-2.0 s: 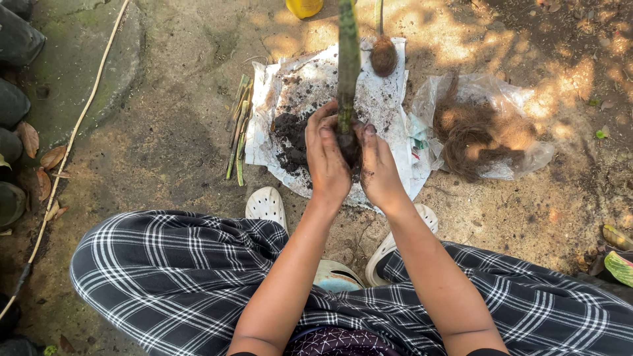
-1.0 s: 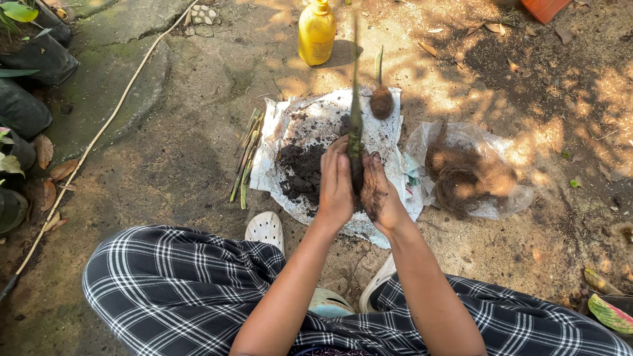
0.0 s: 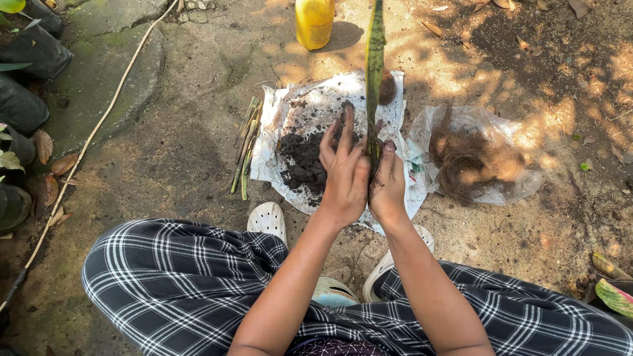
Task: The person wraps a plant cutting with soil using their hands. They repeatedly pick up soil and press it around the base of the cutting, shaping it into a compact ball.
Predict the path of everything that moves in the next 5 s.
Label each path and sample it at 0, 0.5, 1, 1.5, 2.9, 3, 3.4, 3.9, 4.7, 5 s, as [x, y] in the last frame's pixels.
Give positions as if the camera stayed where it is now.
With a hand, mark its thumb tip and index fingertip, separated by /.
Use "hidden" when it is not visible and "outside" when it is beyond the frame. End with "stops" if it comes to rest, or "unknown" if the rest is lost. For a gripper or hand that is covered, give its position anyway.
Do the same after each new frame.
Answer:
snake plant cutting with soil ball: [372, 111] [343, 131] [338, 122] [337, 121] [345, 122] [356, 122] [335, 118] [352, 121] [340, 127] [345, 126]
left hand: [364, 158]/[376, 135] [335, 149]/[352, 141] [336, 147]/[349, 132] [328, 141]/[352, 133] [353, 161]/[369, 138] [348, 153]/[356, 132] [328, 146]/[347, 130] [350, 155]/[362, 133] [338, 149]/[360, 142] [335, 148]/[354, 132]
right hand: [391, 147]/[363, 150] [385, 148]/[351, 143] [379, 153]/[347, 144] [347, 175]/[349, 145] [377, 158]/[350, 154] [385, 159]/[353, 148] [373, 149]/[345, 148] [371, 158]/[349, 155] [366, 154]/[346, 153] [374, 154]/[352, 147]

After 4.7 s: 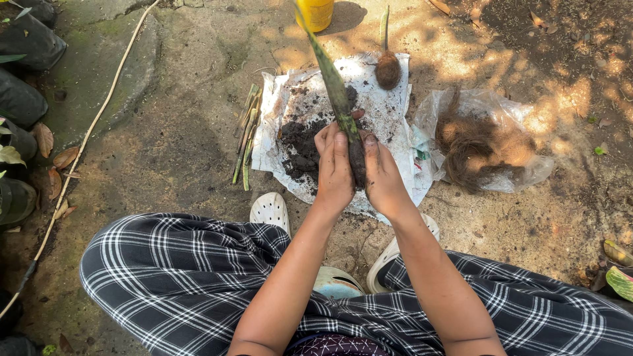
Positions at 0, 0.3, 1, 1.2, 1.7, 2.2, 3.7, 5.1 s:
snake plant cutting with soil ball: [343, 114] [349, 113] [351, 112] [351, 112] [363, 113] [353, 118] [402, 137] [350, 126]
left hand: [341, 136]/[364, 129] [338, 135]/[359, 118] [351, 138]/[377, 128] [343, 138]/[375, 128] [373, 148]/[386, 134] [376, 150]/[386, 140] [366, 143]/[403, 182] [347, 132]/[362, 151]
right hand: [371, 140]/[350, 140] [378, 140]/[356, 134] [365, 148]/[354, 135] [373, 147]/[358, 134] [401, 143]/[371, 134] [423, 150]/[375, 135] [404, 143]/[399, 133] [386, 140]/[376, 114]

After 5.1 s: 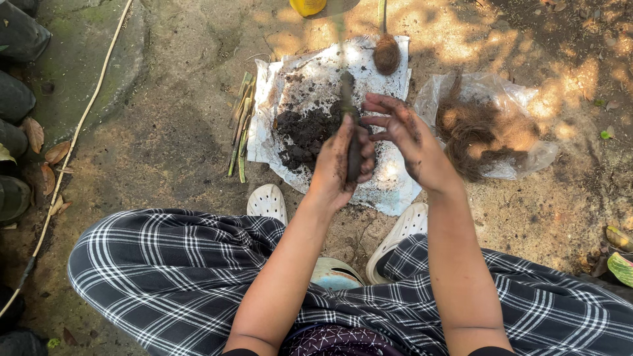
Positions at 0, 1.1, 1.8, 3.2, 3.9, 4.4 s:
snake plant cutting with soil ball: [348, 114] [390, 105] [379, 106] [399, 99] [446, 102] [400, 109]
left hand: [345, 119]/[361, 139] [400, 173]/[391, 138] [402, 172]/[401, 151] [407, 182]/[416, 174] [339, 158]/[362, 110] [340, 122]/[389, 142]
right hand: [386, 127]/[375, 100] [394, 118]/[384, 115] [392, 119]/[376, 116] [404, 110]/[394, 110] [442, 104]/[433, 105] [390, 117]/[395, 106]

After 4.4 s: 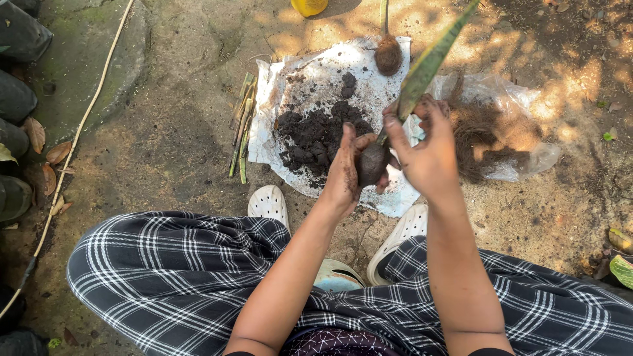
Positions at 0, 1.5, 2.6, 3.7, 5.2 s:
snake plant cutting with soil ball: [402, 112] [386, 138] [317, 115] [301, 122] [317, 117]
handful of dark soil: hidden hidden hidden [349, 144] [369, 142]
left hand: [342, 124]/[391, 144] [336, 182]/[381, 197] [330, 133]/[334, 154] [317, 145]/[320, 164] [327, 135]/[334, 155]
right hand: [392, 119]/[397, 108] [388, 145]/[373, 135] [342, 193]/[352, 165] [344, 161]/[333, 145] [358, 114]/[363, 128]

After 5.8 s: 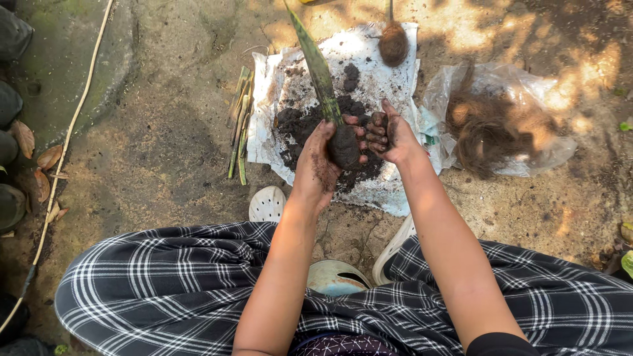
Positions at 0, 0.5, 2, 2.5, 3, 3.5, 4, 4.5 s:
snake plant cutting with soil ball: [327, 101] [338, 95] [307, 93] [292, 102] [280, 113] [302, 98] [324, 100] [316, 94]
handful of dark soil: [383, 131] [388, 128] [356, 144] [355, 145] [361, 156] [368, 138] [376, 126] [368, 137]
left hand: [325, 122]/[351, 121] [327, 113]/[352, 127] [321, 114]/[342, 111] [316, 118]/[327, 118] [304, 115]/[309, 122] [307, 122]/[328, 122] [317, 113]/[339, 125] [323, 113]/[342, 112]
right hand: [380, 88]/[381, 117] [392, 82]/[390, 117] [351, 152]/[345, 130] [348, 152]/[346, 129] [358, 171]/[349, 150] [367, 147]/[362, 126] [382, 131]/[377, 104] [356, 139]/[359, 123]

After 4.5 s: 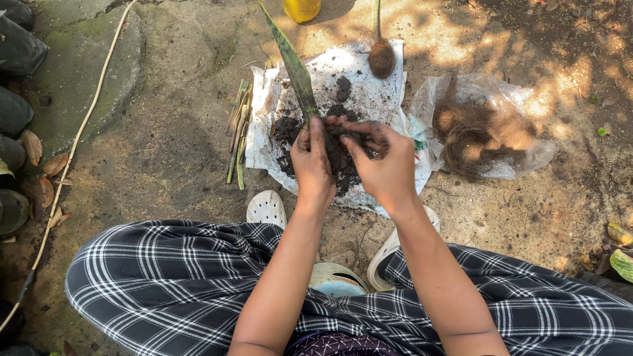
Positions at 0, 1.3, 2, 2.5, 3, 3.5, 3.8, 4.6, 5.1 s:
snake plant cutting with soil ball: [307, 101] [348, 108] [349, 111] [318, 103] [334, 104] [336, 103] [336, 103] [349, 105] [352, 105]
left hand: [313, 118]/[332, 118] [328, 144]/[347, 109] [357, 148]/[361, 119] [312, 139]/[323, 114] [333, 138]/[349, 120] [347, 141]/[359, 121] [339, 143]/[352, 114] [345, 139]/[348, 128] [360, 144]/[348, 119]
right hand: [345, 141]/[347, 126] [376, 127]/[341, 121] [379, 126]/[354, 139] [366, 135]/[334, 136] [371, 133]/[343, 132] [379, 133]/[345, 130] [367, 133]/[339, 128] [373, 131]/[344, 129] [386, 127]/[356, 119]

